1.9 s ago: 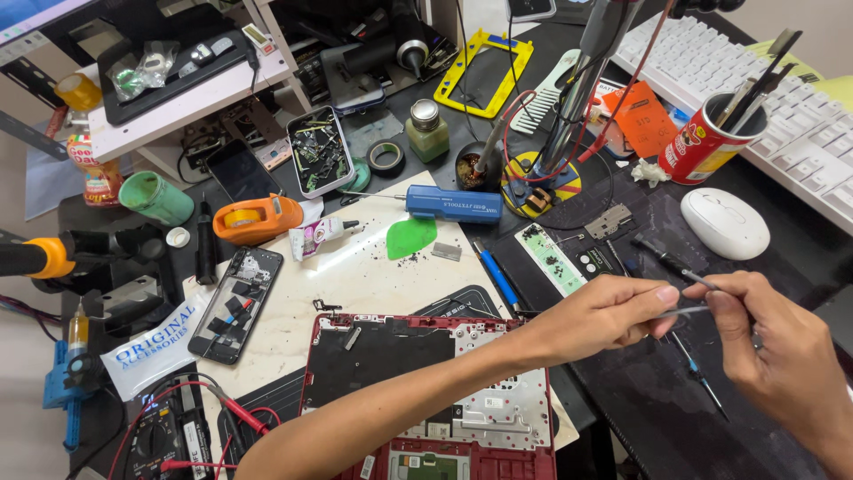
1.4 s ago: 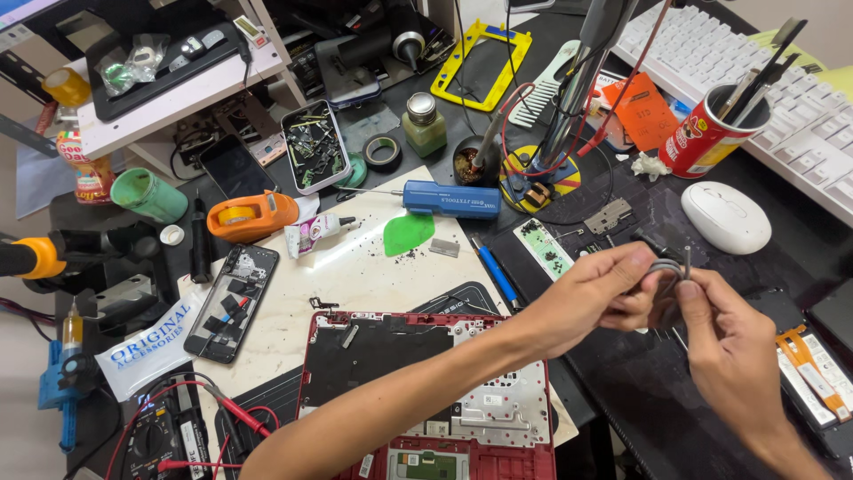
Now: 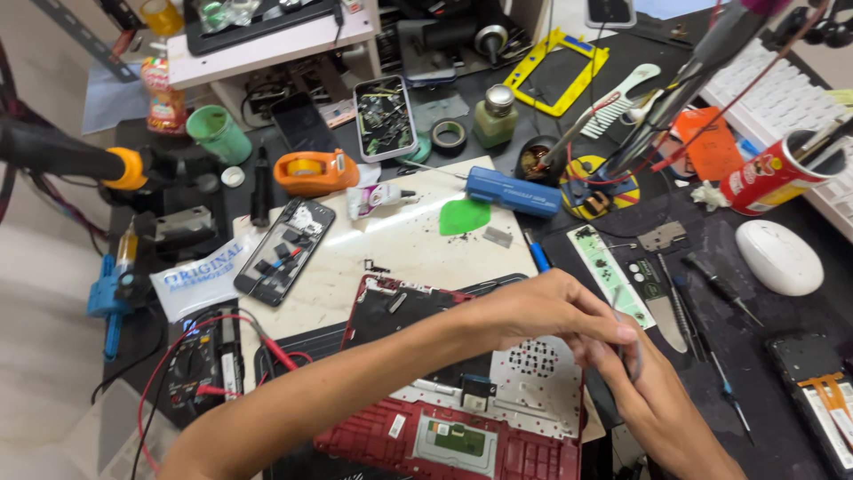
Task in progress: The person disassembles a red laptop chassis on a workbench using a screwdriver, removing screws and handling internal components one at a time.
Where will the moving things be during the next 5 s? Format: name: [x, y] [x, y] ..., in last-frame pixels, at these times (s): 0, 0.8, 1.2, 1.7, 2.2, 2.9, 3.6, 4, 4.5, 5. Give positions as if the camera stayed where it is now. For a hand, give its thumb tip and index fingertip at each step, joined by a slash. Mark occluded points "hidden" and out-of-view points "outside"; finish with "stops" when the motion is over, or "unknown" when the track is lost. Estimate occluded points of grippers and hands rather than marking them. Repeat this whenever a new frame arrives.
gray cable: [626, 340] [371, 103] hidden hidden hidden [356, 99] stops
rectangular metal tin of small parts: [384, 119] [384, 119] [371, 116] [363, 110] [355, 104] [341, 93] [354, 110] stops
left hand: [620, 333]/[620, 351] [373, 213]/[396, 225] [361, 210]/[385, 221] [350, 211]/[376, 223] [352, 202]/[379, 216] [365, 200]/[389, 214] [423, 229]/[432, 241] [434, 311]/[429, 307] [362, 355]/[364, 339] [343, 352]/[343, 323]
right hand: [597, 343]/[582, 332] [354, 110]/[393, 96] [332, 102]/[373, 80] [326, 116]/[363, 69] [334, 124]/[350, 79] [333, 116]/[337, 58] [388, 154]/[377, 105] [539, 289]/[532, 258] [562, 388]/[567, 343] [538, 378]/[547, 338]

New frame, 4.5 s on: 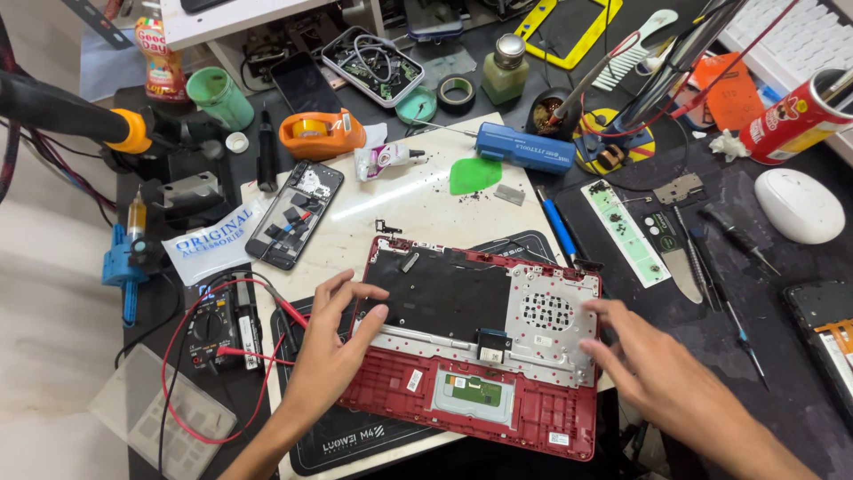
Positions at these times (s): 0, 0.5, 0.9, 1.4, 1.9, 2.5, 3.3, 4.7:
red laptop palmrest chassis: [469, 347] [466, 336] [452, 317] [455, 314] [457, 315] [457, 264] [464, 226] [427, 244]
left hand: [383, 312]/[384, 297] [364, 309]/[363, 281] [349, 320]/[346, 286] [349, 327]/[347, 298] [298, 325]/[317, 298] [251, 318]/[269, 275] [293, 267]/[300, 249] [345, 246]/[371, 235]
right hand: [583, 341]/[587, 298] [559, 332]/[567, 293] [523, 291]/[535, 258] [539, 312]/[545, 269] [568, 305]/[564, 273] [626, 223]/[581, 219] [649, 197]/[609, 199] [546, 365]/[539, 338]

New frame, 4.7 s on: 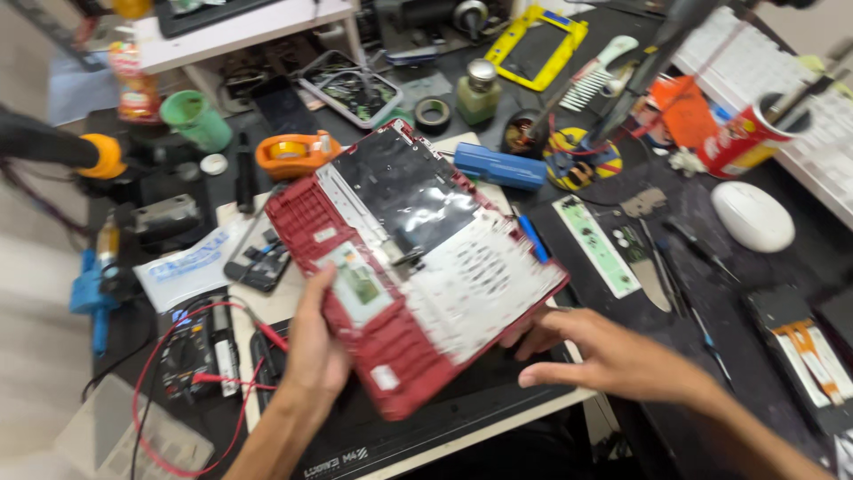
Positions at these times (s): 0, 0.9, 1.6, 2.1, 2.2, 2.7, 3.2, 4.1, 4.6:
red laptop palmrest chassis: [411, 264] [433, 298] [477, 321] [518, 323] [517, 323] [505, 317] stops
black tweezers: [660, 264] [660, 264] [769, 244] hidden hidden hidden hidden hidden hidden
short black screwdriver: [700, 248] [700, 248] [700, 248] [700, 248] [700, 248] [699, 242] outside hidden hidden
left hand: [328, 268]/[355, 256] [363, 280]/[398, 282] [400, 290]/[428, 292] [448, 284]/[474, 293] [447, 285]/[473, 292] [434, 285]/[462, 294] [433, 289]/[465, 302] [438, 290]/[469, 305] [439, 290]/[470, 307]
right hand: [529, 381]/[521, 355] [679, 274]/[688, 259] [790, 234]/[789, 209] outside outside [725, 256]/[736, 236] [842, 143]/outside [790, 219]/[784, 209] [739, 301]/[745, 301]

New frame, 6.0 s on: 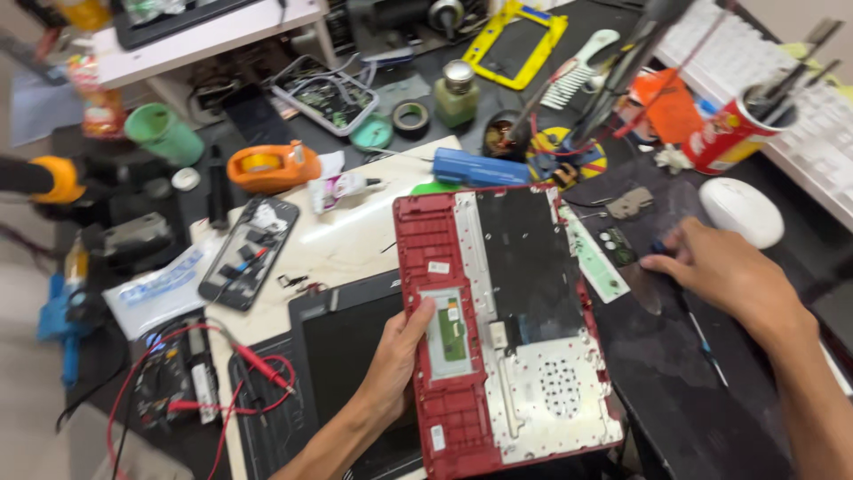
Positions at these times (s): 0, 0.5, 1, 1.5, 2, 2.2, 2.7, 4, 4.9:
red laptop palmrest chassis: [507, 327] [452, 294] [457, 303] [464, 315] [463, 310] [460, 299] [449, 306] [458, 314] [457, 318]
long black and blue precision screwdriver: [689, 309] [675, 249] [538, 208] [516, 217] hidden hidden hidden [483, 247] [470, 246]
left hand: [428, 303]/[457, 310] [395, 291]/[413, 282] [396, 299]/[415, 290] [402, 306]/[419, 298] [398, 303]/[415, 297] [392, 298]/[409, 292] [389, 304]/[405, 294] [404, 311]/[418, 304] [402, 309]/[418, 305]
right hand: [651, 263]/[677, 247] [663, 205]/[664, 185] [566, 184]/[575, 127] [529, 209]/[587, 149] [548, 216]/[598, 162] [557, 225]/[604, 173] [564, 236]/[599, 188] [494, 252]/[537, 200] [475, 252]/[519, 215]

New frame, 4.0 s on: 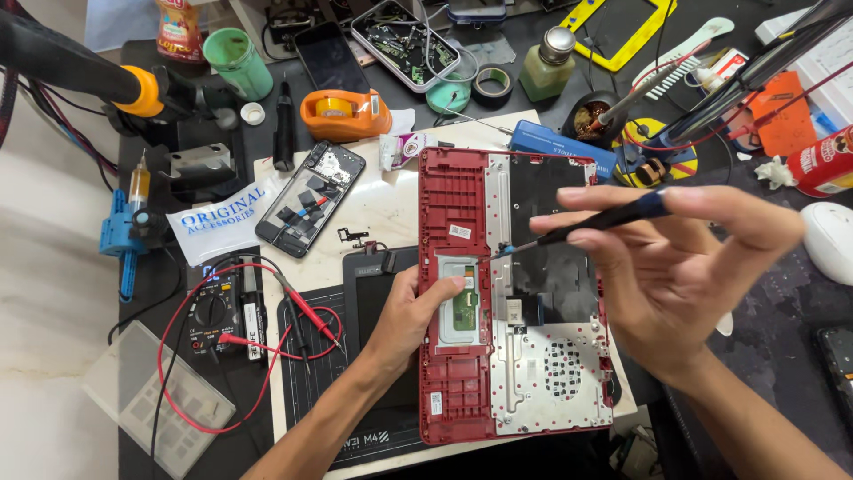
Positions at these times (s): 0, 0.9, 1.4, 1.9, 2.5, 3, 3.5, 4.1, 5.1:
long black and blue precision screwdriver: [580, 227] [563, 223] [563, 227] [566, 233] [568, 235] [571, 232] [562, 238] [547, 250] [573, 234]
right hand: [588, 234]/[668, 181] [564, 231]/[639, 196] [566, 232]/[641, 201] [565, 241]/[641, 214] [567, 242]/[647, 218] [575, 235]/[654, 214] [556, 246]/[640, 219] [537, 257]/[614, 234] [583, 240]/[641, 206]

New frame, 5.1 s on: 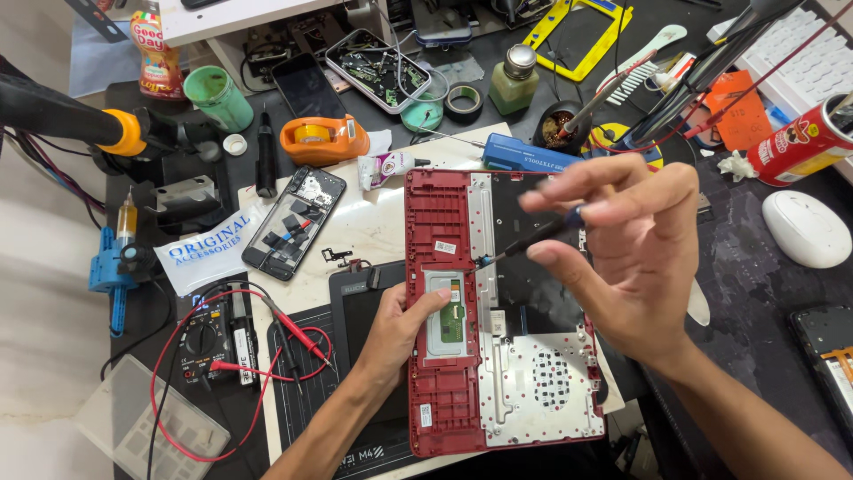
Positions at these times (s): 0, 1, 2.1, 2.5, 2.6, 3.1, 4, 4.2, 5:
red laptop palmrest chassis: [500, 309] [514, 325] [514, 320] [513, 320] [512, 318] [512, 318] [510, 315] [508, 316] [502, 308]
long black and blue precision screwdriver: [533, 239] [532, 239] [522, 231] [522, 223] [521, 223] [528, 225] [528, 285] [530, 285] [540, 248]
left hand: [446, 293]/[460, 290] [461, 300]/[468, 272] [460, 297]/[467, 282] [459, 295]/[467, 279] [457, 295]/[465, 277] [456, 295]/[465, 291] [449, 298]/[461, 296] [447, 299]/[459, 296] [440, 289]/[408, 229]
right hand: [544, 243]/[590, 207] [539, 237]/[580, 198] [533, 240]/[571, 197] [536, 222]/[573, 175] [540, 220]/[574, 171] [556, 217]/[605, 168] [483, 314]/[478, 290] [482, 315]/[473, 293] [534, 264]/[536, 237]

